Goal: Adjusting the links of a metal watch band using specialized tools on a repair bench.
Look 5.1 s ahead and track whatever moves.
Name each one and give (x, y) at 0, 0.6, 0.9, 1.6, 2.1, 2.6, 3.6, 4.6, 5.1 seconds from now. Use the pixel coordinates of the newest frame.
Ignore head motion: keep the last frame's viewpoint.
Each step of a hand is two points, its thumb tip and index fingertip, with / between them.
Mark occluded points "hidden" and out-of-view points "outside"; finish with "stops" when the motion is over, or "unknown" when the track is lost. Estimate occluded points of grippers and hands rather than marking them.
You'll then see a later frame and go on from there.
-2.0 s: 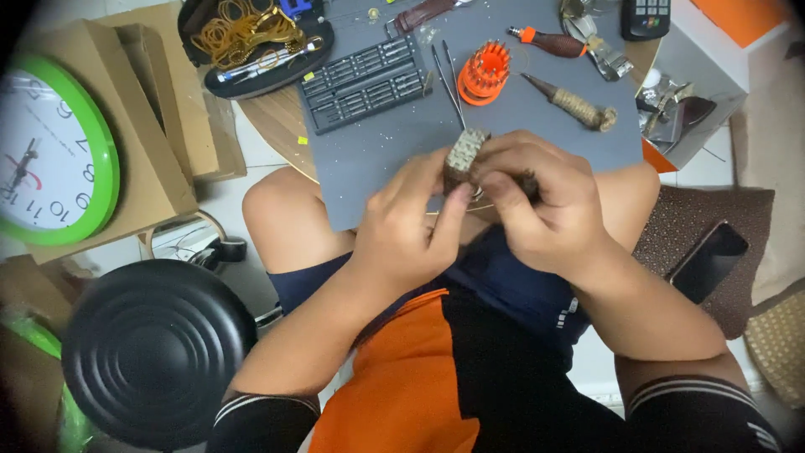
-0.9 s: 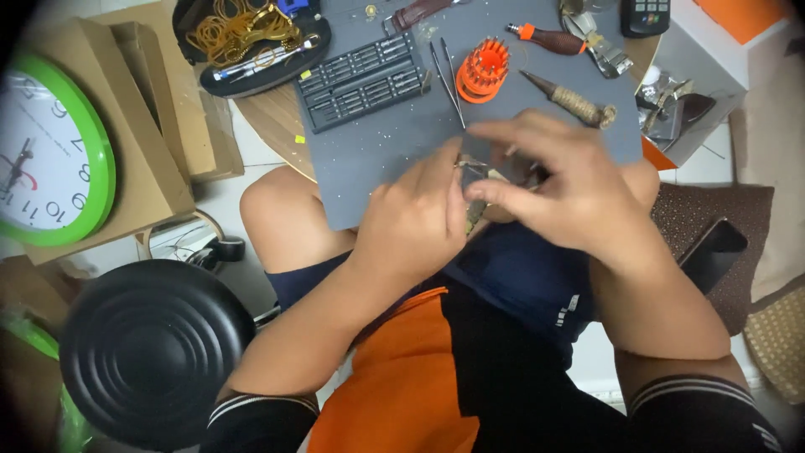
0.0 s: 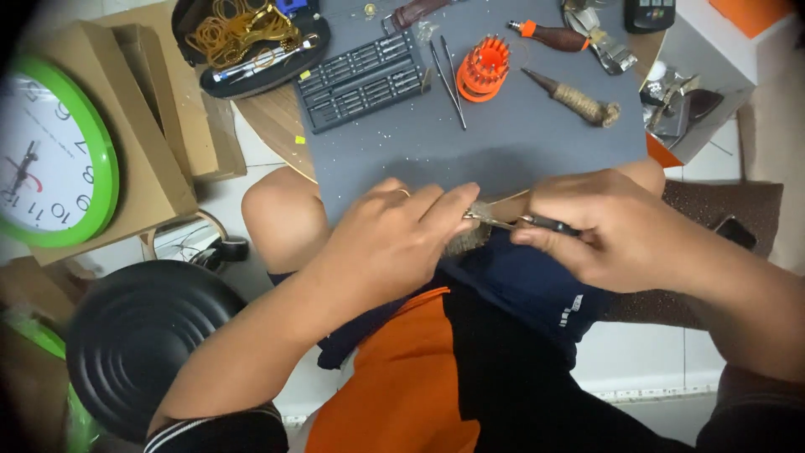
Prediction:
silver metal link-band wristwatch: (469, 229) (398, 174) (418, 182) (437, 180) (452, 182) (459, 190) (437, 196) (446, 199) (453, 187)
slim black precision screwdriver: (543, 224) (600, 8) outside (518, 168) (544, 169) (520, 170) (545, 188) (533, 163) (522, 162)
left hand: (463, 215)/(467, 180) (400, 196)/(401, 148) (420, 209)/(403, 131) (447, 200)/(435, 118) (457, 199)/(467, 139) (462, 209)/(473, 130) (447, 207)/(447, 112) (453, 215)/(461, 136) (457, 205)/(457, 114)
right hand: (516, 240)/(544, 243) (550, 35)/(574, 30) outside (485, 174)/(485, 169) (484, 182)/(478, 175) (500, 183)/(495, 180) (475, 202)/(470, 173) (482, 199)/(467, 169) (484, 181)/(486, 182)

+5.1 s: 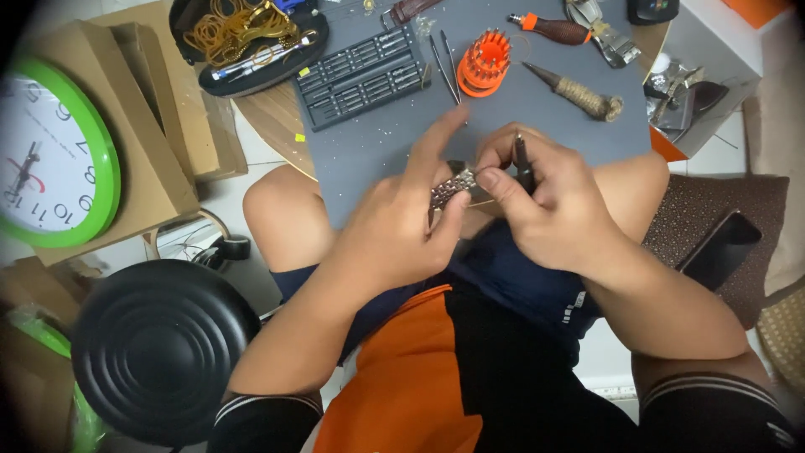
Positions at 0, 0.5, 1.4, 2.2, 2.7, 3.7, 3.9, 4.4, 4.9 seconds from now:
silver metal link-band wristwatch: (453, 186) (469, 175) (452, 166) (446, 177) (455, 186) (468, 204) (470, 213) (481, 224) (483, 183)
slim black precision screwdriver: (522, 161) (516, 162) (539, 168) (535, 189) (526, 198) (501, 228) (532, 219) (569, 222) (541, 225)
left hand: (457, 204)/(456, 113) (464, 188)/(462, 144) (460, 191)/(459, 92) (455, 201)/(455, 92) (463, 200)/(451, 87) (464, 207)/(444, 92) (469, 221)/(470, 102) (475, 223)/(481, 111) (476, 209)/(442, 90)
right hand: (484, 180)/(486, 181) (488, 184)/(489, 185) (477, 187)/(476, 149) (469, 183)/(475, 157) (479, 177)/(475, 158) (487, 204)/(474, 188) (498, 201)/(488, 197) (515, 202)/(516, 200) (480, 186)/(519, 163)

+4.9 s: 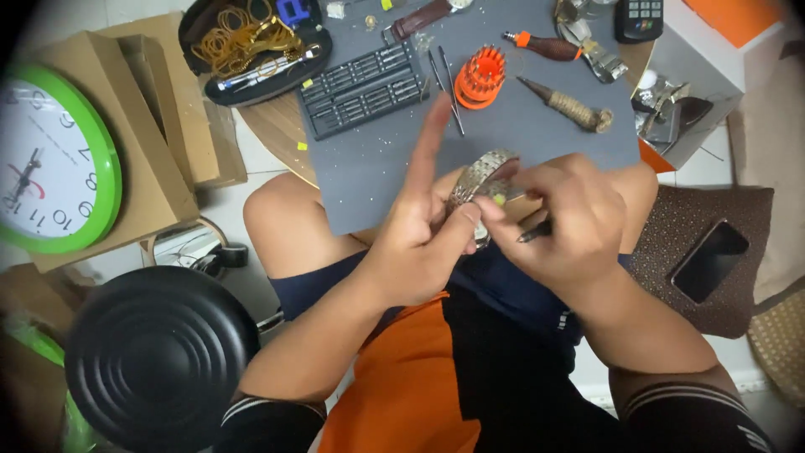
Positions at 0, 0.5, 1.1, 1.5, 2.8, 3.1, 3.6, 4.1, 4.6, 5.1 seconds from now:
silver metal link-band wristwatch: (481, 191) (468, 186) (477, 249) (479, 282) (464, 251) (472, 244) (479, 259) (294, 200) (407, 210) (426, 207)
slim black precision screwdriver: (536, 232) (486, 228) (554, 255) (576, 280) (503, 220) (506, 223) (554, 253) (578, 124) (601, 4) (551, 87)
left hand: (474, 216)/(442, 102) (472, 213)/(466, 109) (472, 260)/(523, 186) (469, 293)/(535, 221) (480, 241)/(509, 152) (476, 246)/(503, 205) (477, 279)/(516, 192) (293, 219)/(219, 121) (402, 237)/(382, 122) (401, 210)/(420, 110)
right hand: (477, 194)/(515, 173) (482, 203)/(480, 194) (509, 267)/(533, 279) (527, 304)/(547, 323) (482, 231)/(481, 216) (486, 236)/(478, 237) (507, 255)/(539, 269) (692, 112)/(694, 129) (550, 8)/(571, 4) (541, 44)/outside

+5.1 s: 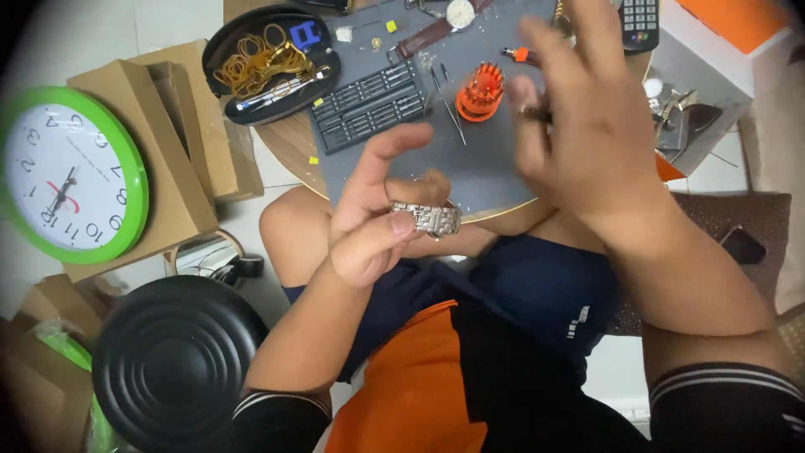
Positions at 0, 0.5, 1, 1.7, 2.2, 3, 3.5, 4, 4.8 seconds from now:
silver metal link-band wristwatch: (429, 219) (439, 221) (462, 236) (483, 221) (481, 232) (462, 212) (485, 215) (497, 227) (496, 251)
slim black precision screwdriver: (536, 113) (528, 216) (537, 204) (523, 220) (571, 216) (572, 199) (565, 193) (585, 172) (570, 183)
scrap of clear plastic film: hidden hidden hidden hidden (512, 200) (423, 138) stops
left hand: (406, 221)/(423, 135) (429, 228)/(443, 146) (460, 248)/(482, 211) (472, 243)/(484, 242) (463, 264)/(461, 266) (437, 222)/(419, 171) (456, 208)/(449, 143) (460, 204)/(466, 143) (456, 228)/(487, 167)
right hand: (526, 78)/(522, 8) (469, 235)/(460, 197) (485, 235)/(483, 245) (496, 224)/(495, 213) (529, 189)/(540, 184) (515, 205)/(504, 146) (507, 210)/(499, 181) (523, 189)/(507, 175) (525, 208)/(505, 223)

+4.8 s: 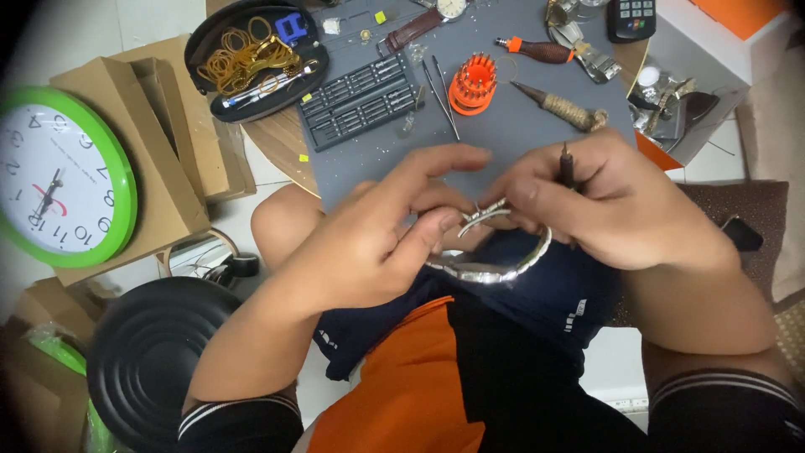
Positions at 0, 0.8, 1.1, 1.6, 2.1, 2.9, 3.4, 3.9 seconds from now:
silver metal link-band wristwatch: (488, 244) (481, 274) (466, 231) (476, 233) (470, 253) (459, 259) (467, 261) (450, 236)
slim black precision screwdriver: (567, 167) (537, 210) (539, 195) (525, 247) (515, 245) (520, 222) (507, 227) (522, 206)
left hand: (443, 221)/(475, 154) (459, 275)/(460, 230) (457, 219)/(457, 193) (444, 222)/(459, 198) (439, 241)/(443, 238) (433, 246)/(449, 230) (442, 252)/(447, 244) (428, 233)/(442, 223)
right hand: (519, 196)/(498, 213) (501, 235)/(503, 235) (492, 213)/(493, 181) (506, 222)/(488, 206) (499, 245)/(481, 237) (483, 239)/(477, 226) (476, 248)/(472, 244) (466, 217)/(489, 176)

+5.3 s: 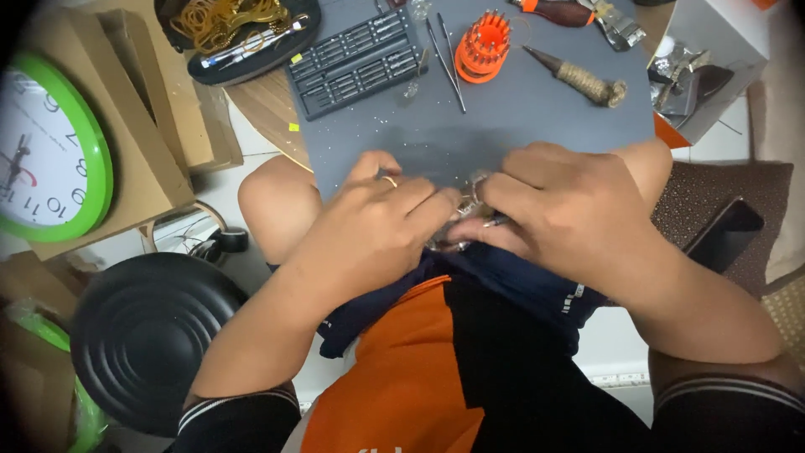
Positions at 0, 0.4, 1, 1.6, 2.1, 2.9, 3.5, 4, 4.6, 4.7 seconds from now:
silver metal link-band wristwatch: (460, 218) (461, 188) (483, 227) (480, 238) (483, 235) (504, 218) (503, 191) (530, 193) (518, 182) (522, 181)
slim black precision screwdriver: (498, 221) (526, 222) (538, 238) (538, 252) (547, 252) (588, 227) (624, 178) (659, 139) (673, 164) (679, 174)
left hand: (432, 215)/(450, 201) (421, 182)/(421, 158) (462, 226)/(479, 237) (459, 216)/(450, 252) (470, 205)/(459, 256) (469, 225)/(478, 247) (458, 197)/(497, 162) (473, 243)/(489, 121) (431, 179)/(440, 107) (441, 197)/(445, 110)
right hand: (455, 220)/(495, 197) (476, 197)/(518, 190) (503, 210)/(488, 189) (486, 219)/(482, 207) (499, 210)/(492, 201) (502, 221)/(520, 179) (546, 167)/(556, 129) (588, 128)/(596, 89) (599, 152)/(624, 105) (611, 154)/(636, 114)

